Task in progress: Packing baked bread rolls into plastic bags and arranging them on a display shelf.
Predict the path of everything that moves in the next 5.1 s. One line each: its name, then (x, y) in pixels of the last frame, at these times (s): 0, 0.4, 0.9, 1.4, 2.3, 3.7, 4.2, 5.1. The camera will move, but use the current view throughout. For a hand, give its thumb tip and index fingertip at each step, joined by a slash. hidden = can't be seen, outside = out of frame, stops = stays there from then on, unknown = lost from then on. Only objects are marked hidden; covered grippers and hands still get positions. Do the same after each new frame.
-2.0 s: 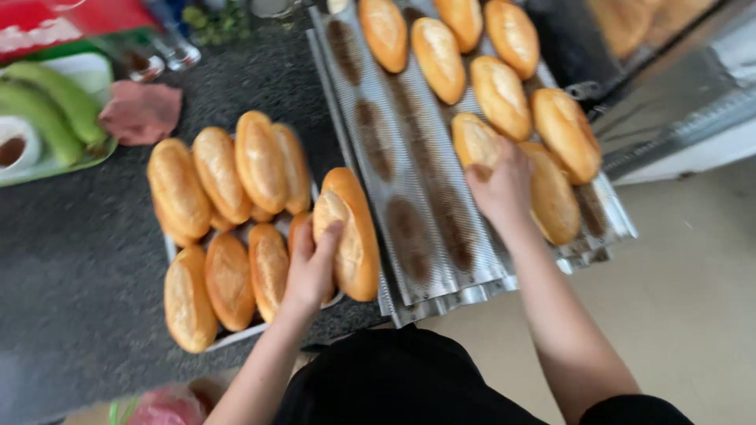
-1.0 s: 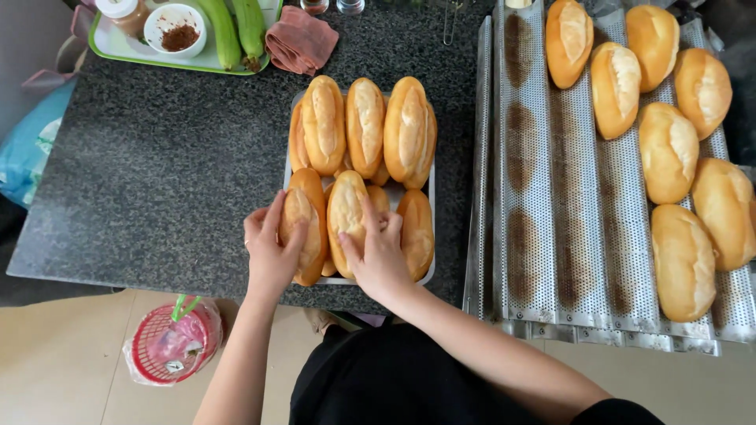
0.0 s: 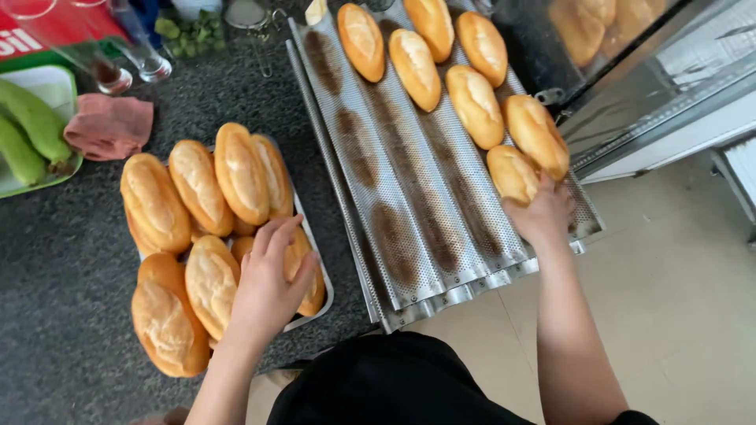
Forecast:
long golden bread roll: (520, 182) (441, 200) (278, 262) (275, 261) (275, 271) stops
plump pale bread roll: (475, 106) (475, 106) (475, 106) (475, 106) (474, 83) (441, 145) (444, 132) hidden
large smooth bread roll: (536, 135) (536, 135) (536, 135) (536, 135) (536, 135) (485, 125) (501, 142) hidden
left hand: (311, 257)/(294, 216) (296, 261)/(275, 224) (249, 265)/(216, 240) (245, 264)/(216, 239) (283, 259)/(264, 231) (284, 258)/(271, 230) (255, 269)/(238, 238) (159, 309)/(162, 296)
right hand: (503, 202)/(545, 169) (430, 207)/(458, 178) (276, 270)/(304, 220) (276, 267)/(294, 223) (462, 103)/(495, 67) (457, 130)/(494, 91) (413, 140)/(437, 105) (296, 228)/(307, 236)

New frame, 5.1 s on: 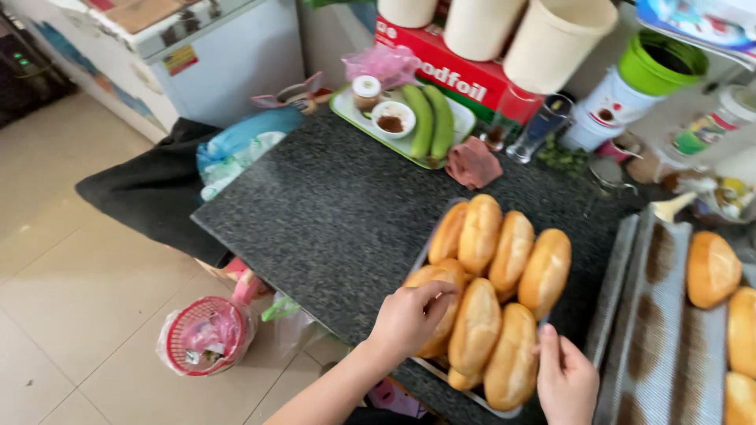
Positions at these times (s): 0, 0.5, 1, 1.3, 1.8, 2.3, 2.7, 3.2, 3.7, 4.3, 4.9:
left hand: (449, 298)/(454, 292) (297, 301)/(302, 290) outside outside outside outside outside unknown
right hand: (544, 332)/(535, 341) (443, 302)/(439, 298) (250, 338)/(247, 329) (80, 412)/(76, 407) outside outside outside outside outside unknown

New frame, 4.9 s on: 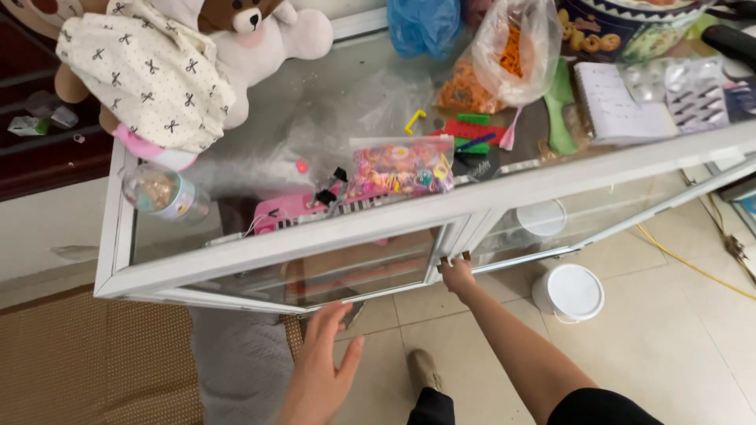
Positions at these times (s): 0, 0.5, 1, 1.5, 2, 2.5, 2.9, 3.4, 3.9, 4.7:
clear plastic bag: hidden hidden hidden hidden hidden (395, 185) (405, 188) (411, 246) (441, 315) (675, 389)
white-framed glass cabinet door: (325, 267) (320, 255) (269, 312) (232, 382) (210, 363) (214, 364) (249, 363) (249, 363) (249, 363) (300, 368)
left hand: (360, 342)/(349, 306) (387, 346)/(376, 315) (314, 310)/(294, 283) (261, 389)/(240, 365) (263, 397)/(244, 374) (272, 382)/(256, 362) (348, 309)/(340, 292) (374, 231)/(380, 235) (363, 226)/(368, 223) (406, 409)/(445, 373)
right hand: (442, 260)/(449, 262) (446, 249)/(442, 253) (421, 372)/(422, 368) (392, 280)/(390, 275) (406, 152)/(407, 137) (379, 206)/(400, 181) (388, 226)/(406, 205) (404, 285)/(400, 272) (511, 407)/(513, 411) outside

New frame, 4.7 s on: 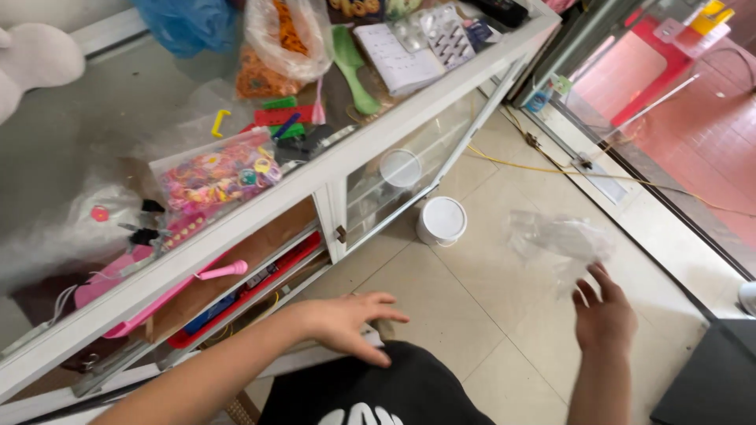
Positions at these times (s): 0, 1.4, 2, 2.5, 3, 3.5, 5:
clear plastic bag: (560, 242) (530, 273) outside outside outside hidden hidden
white-framed glass cabinet door: (278, 366) (233, 302) (254, 248) (254, 248) hidden hidden hidden
left hand: (385, 347)/(404, 305) (333, 224)/(322, 191) (468, 294)/(438, 267) (622, 389)/(595, 388) outside outside unknown
right hand: (607, 278)/(598, 266) (643, 302)/(643, 287) outside outside outside outside unknown

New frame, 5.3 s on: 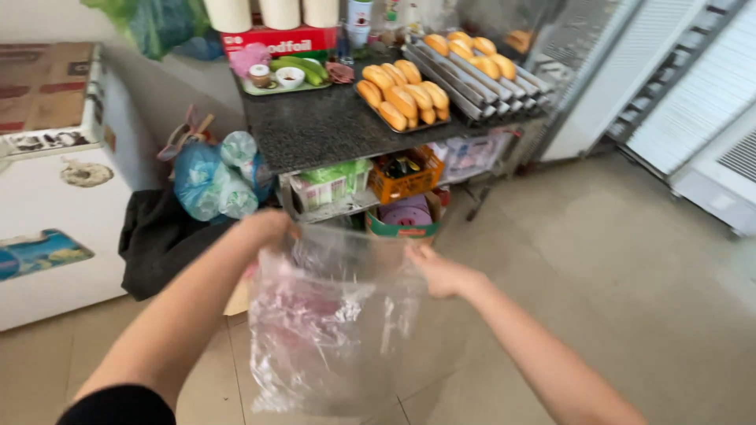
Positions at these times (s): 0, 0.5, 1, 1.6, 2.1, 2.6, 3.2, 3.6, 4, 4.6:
plump pale bread roll: (486, 67) (486, 67) (486, 67) (486, 67) (486, 67) (481, 69) (409, 55) (393, 68) (395, 68) (395, 74)
large smooth bread roll: (503, 66) (503, 66) (503, 66) (503, 66) (503, 66) (503, 66) (503, 66) (503, 66) (505, 56) (500, 29)
clear plastic bag: (334, 319) (254, 17) (266, 82) (295, 99) (308, 102) (314, 96) stops
left hand: (282, 240)/(298, 234) outside (282, 181)/(277, 145) (331, 156)/(319, 132) (358, 127)/(353, 110) (419, 81)/(417, 70) (406, 62)/(389, 66) (398, 75)/(377, 70) (398, 75)/(377, 71) (382, 80)/(380, 70)
right hand: (426, 280)/(405, 244) (364, 2)/outside (364, 127)/(344, 95) (387, 98)/(378, 90) (469, 95)/(475, 82) (482, 79)/(495, 71) (415, 75)/(420, 52) (427, 86)/(424, 75) (503, 72)/(514, 56) (471, 77)/(479, 62)

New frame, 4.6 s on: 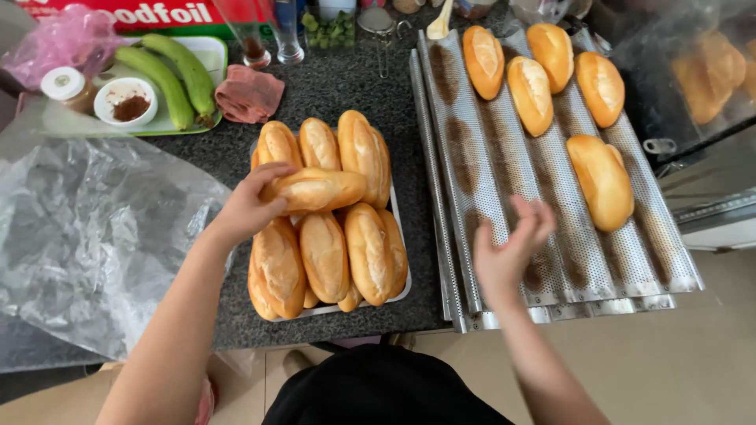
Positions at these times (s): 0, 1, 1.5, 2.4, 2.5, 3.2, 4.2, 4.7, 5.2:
wide golden bread roll: (279, 266) (279, 266) (284, 278) (372, 384) (364, 387) (309, 407) (278, 382) (257, 371) (235, 371)
pale scored bread roll: (324, 255) (324, 255) (332, 266) (412, 338) (404, 337) (337, 346) (304, 324) (290, 316) (274, 315)
long golden bread roll: (369, 253) (369, 253) (384, 265) (456, 304) (444, 299) (365, 297) (336, 272) (324, 271) (311, 271)
plump pale bread roll: (314, 190) (315, 188) (319, 202) (367, 275) (351, 281) (273, 317) (239, 294) (226, 279) (211, 271)
small rectangular metal tray: (330, 228) (356, 206) (355, 219) (379, 275) (368, 280) (304, 305) (291, 279) (283, 270) (272, 264)
clear plastic bag: (106, 230) (106, 230) (91, 234) (109, 232) (97, 235) (64, 257) (64, 274) (59, 260) (51, 262)
left hand: (282, 200)/(291, 170) (221, 259)/(213, 236) (168, 301)/(184, 275) (170, 254)/(185, 218) (179, 263)/(196, 221) (139, 303)/(165, 255) (196, 270)/(211, 244) (158, 289)/(158, 286) (170, 299)/(167, 287)
right hand: (491, 220)/(520, 199) (377, 303)/(378, 296) (357, 307)/(362, 299) (439, 360)/(432, 335) (437, 358)/(429, 331) (389, 353)/(378, 338) (367, 328)/(359, 309) (353, 325)/(344, 304) (340, 326)/(333, 304)

